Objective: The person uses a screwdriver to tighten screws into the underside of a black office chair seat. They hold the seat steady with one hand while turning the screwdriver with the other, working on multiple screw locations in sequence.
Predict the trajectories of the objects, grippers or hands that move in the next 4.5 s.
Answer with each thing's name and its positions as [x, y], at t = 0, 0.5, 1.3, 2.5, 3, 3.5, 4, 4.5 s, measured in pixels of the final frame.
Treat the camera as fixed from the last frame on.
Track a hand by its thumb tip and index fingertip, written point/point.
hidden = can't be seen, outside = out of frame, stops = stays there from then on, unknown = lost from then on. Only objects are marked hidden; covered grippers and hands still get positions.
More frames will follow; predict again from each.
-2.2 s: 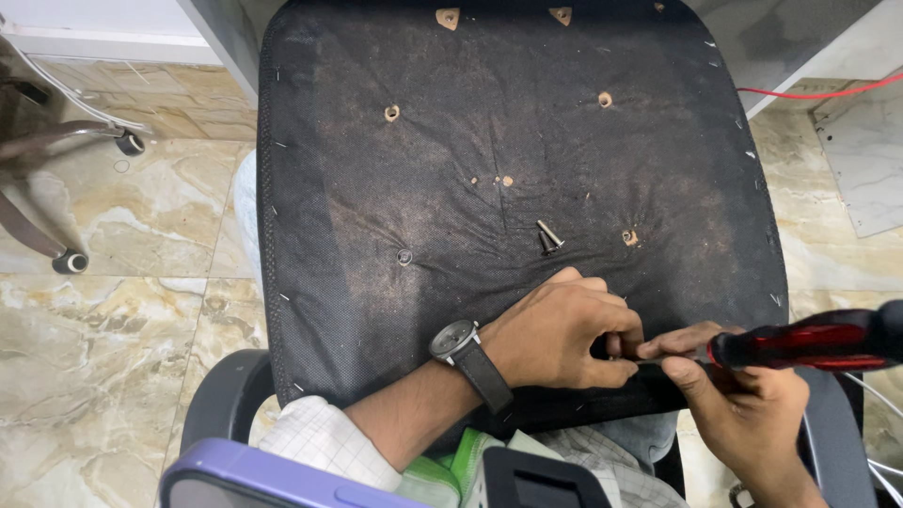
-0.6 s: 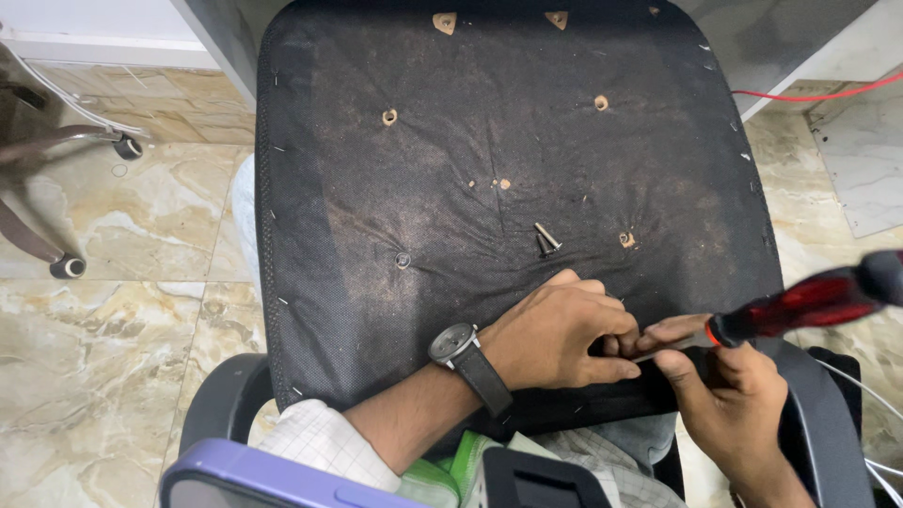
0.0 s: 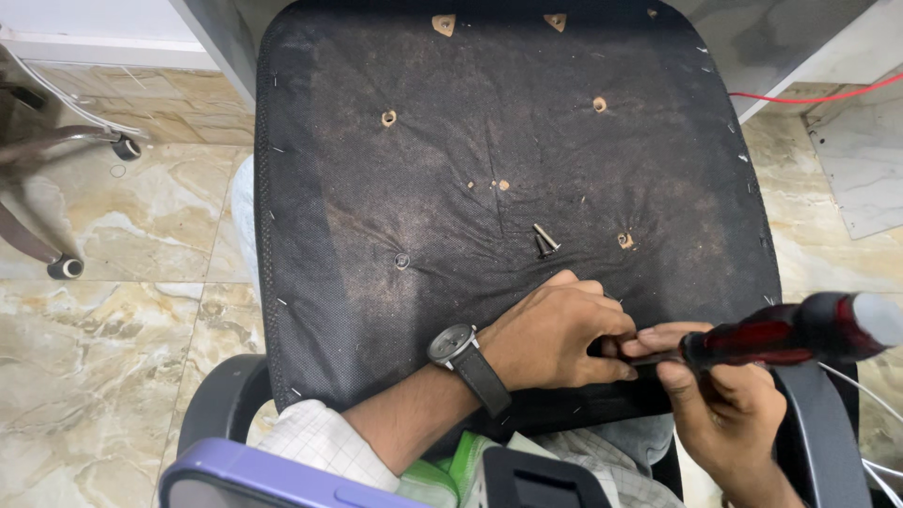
red and black screwdriver: [759, 340] [770, 344] [759, 346] [772, 363] [770, 336] [767, 327] [772, 329] [766, 339]
right hand: [660, 359]/[651, 348] [672, 358]/[654, 337] [659, 355]/[654, 348] [638, 366]/[649, 354] [645, 357]/[640, 349] [643, 357]/[643, 348] [647, 351]/[651, 342] [656, 350]/[657, 344]

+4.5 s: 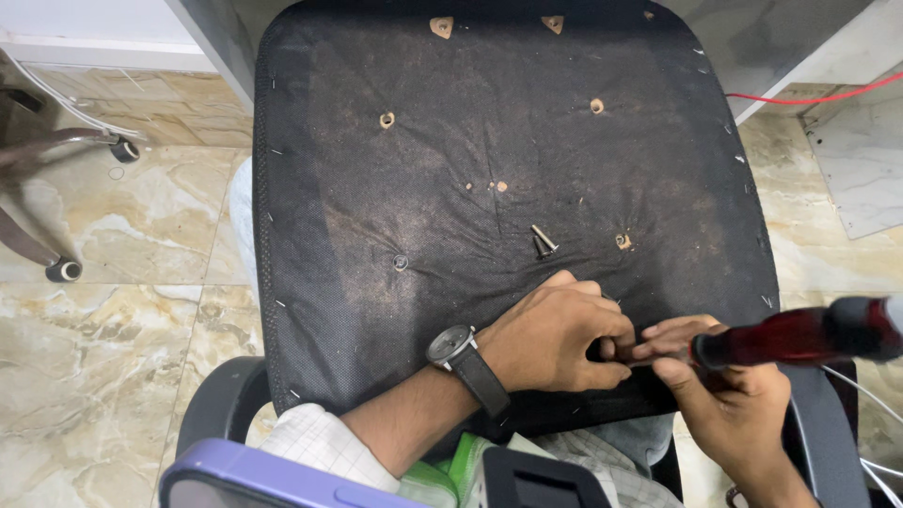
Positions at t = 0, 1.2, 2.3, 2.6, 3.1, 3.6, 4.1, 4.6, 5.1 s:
red and black screwdriver: [765, 341] [764, 315] [756, 308] [772, 337] [767, 342] [765, 331] [769, 338] [758, 336] [757, 343]
right hand: [656, 353]/[657, 347] [671, 347]/[657, 337] [662, 357]/[648, 332] [644, 361]/[650, 347] [647, 364]/[648, 353] [648, 358]/[647, 349] [652, 364]/[642, 347] [649, 363]/[645, 348] [644, 369]/[643, 352]

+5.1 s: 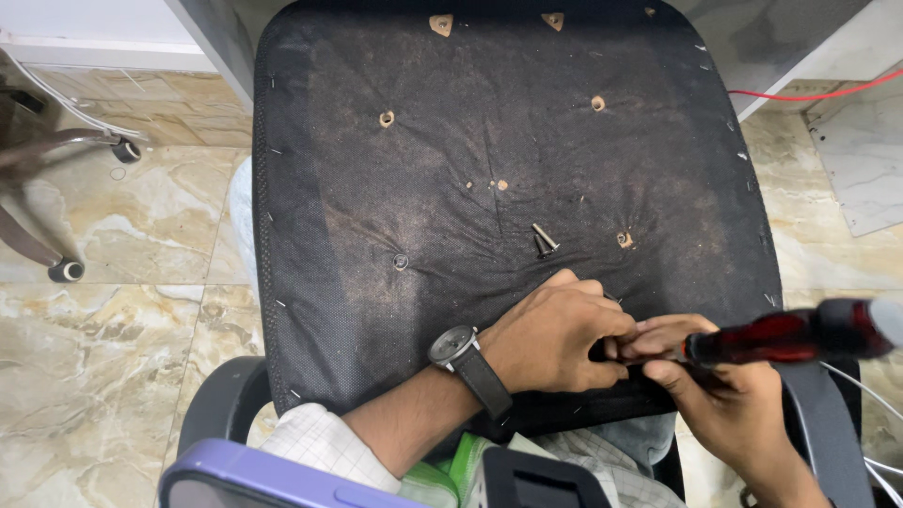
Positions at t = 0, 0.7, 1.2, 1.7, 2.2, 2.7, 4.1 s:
red and black screwdriver: [759, 340] [762, 336] [755, 326] [769, 340] [771, 342] [767, 344] [769, 324]
right hand: [646, 366]/[644, 349] [657, 361]/[640, 353] [653, 358]/[639, 350] [656, 360]/[646, 355] [652, 360]/[649, 351] [641, 363]/[647, 350] [661, 354]/[649, 349]

